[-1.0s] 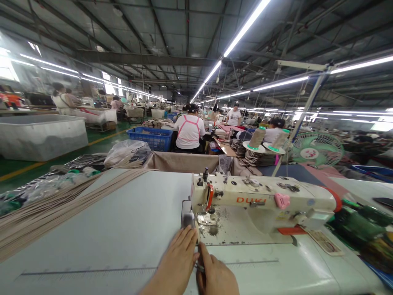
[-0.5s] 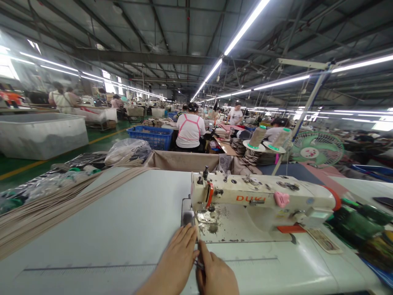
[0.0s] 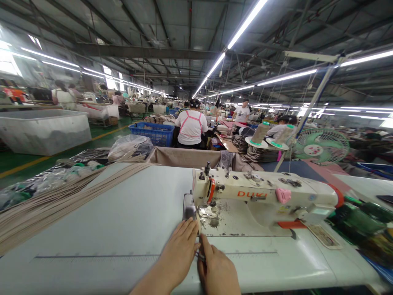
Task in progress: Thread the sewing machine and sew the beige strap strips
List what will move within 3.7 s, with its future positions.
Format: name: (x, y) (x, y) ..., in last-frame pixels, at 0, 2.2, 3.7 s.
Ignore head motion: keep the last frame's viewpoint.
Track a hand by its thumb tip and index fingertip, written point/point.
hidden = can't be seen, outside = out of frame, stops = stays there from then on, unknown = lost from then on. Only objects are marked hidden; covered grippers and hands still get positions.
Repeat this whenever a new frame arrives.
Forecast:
beige strap strip: (199, 227) (200, 228) (197, 236)
pink-handled thread snips: (200, 256) hidden (206, 225)
left hand: (195, 241)/(199, 224) (210, 195)/(204, 206) (201, 195)/(190, 215)
right hand: (207, 258)/(201, 234) (206, 258)/(202, 236) (196, 231)/(203, 209)

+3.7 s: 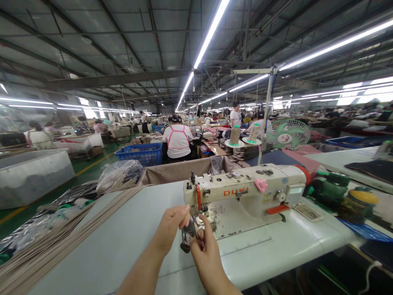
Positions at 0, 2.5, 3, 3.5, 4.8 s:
pink-handled thread snips: (198, 229) (234, 218) stops
right hand: (192, 239)/(195, 216) (193, 214)/(196, 217) (191, 219)/(196, 224) (210, 245)/(218, 264) unknown

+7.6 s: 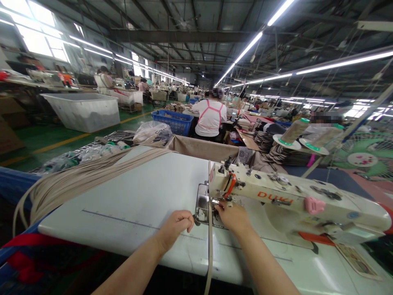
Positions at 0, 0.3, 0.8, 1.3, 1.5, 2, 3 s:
left hand: (189, 224)/(188, 231) (187, 224)/(186, 229) (187, 224)/(186, 228) (187, 222)/(185, 228) (187, 222)/(185, 227) (187, 222)/(185, 227) (194, 252)/(195, 261)
right hand: (218, 205)/(219, 206) (217, 207)/(218, 210) (220, 208)/(222, 209) (219, 206)/(221, 209) (222, 205)/(224, 210) (222, 206)/(224, 211) (224, 225)/(221, 242)

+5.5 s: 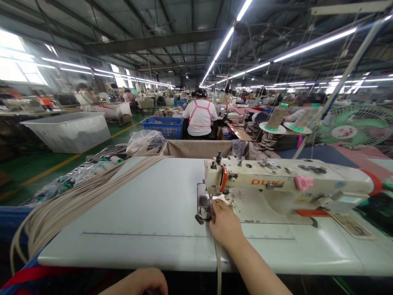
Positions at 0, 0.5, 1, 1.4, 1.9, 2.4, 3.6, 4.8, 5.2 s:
beige strap strip: (217, 246) (211, 204) (217, 235) (217, 235) (216, 221) (214, 222) (208, 219) (213, 224) (215, 230)
pink-handled thread snips: hidden hidden hidden (226, 226) (219, 229) (217, 228) (218, 225) (218, 226) (224, 206)
left hand: outside (215, 235)/(223, 228) (218, 226)/(217, 226) (218, 220)/(217, 218) (208, 202)/(207, 205) (205, 201)/(205, 203) (206, 197)/(209, 198) stops

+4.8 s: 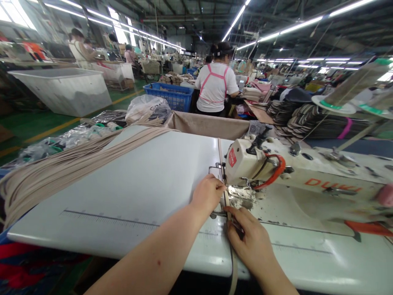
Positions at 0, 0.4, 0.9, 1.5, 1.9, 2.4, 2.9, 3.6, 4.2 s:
pink-handled thread snips: (237, 226) (245, 200) (236, 194) (259, 258) hidden hidden hidden hidden hidden
left hand: (224, 186)/(225, 187) (224, 186)/(225, 188) (224, 186)/(225, 189) (224, 192)/(222, 182) (229, 194)/(226, 193) (216, 186)/(222, 184) (218, 189)/(225, 186) stops
right hand: (233, 223)/(223, 208) (240, 198)/(236, 196) (233, 190)/(232, 190) (245, 250)/(246, 257) (234, 285)/(230, 289) (241, 262)/(230, 245) (236, 220)/(225, 203) (235, 226)/(226, 208) (234, 225)/(227, 208)

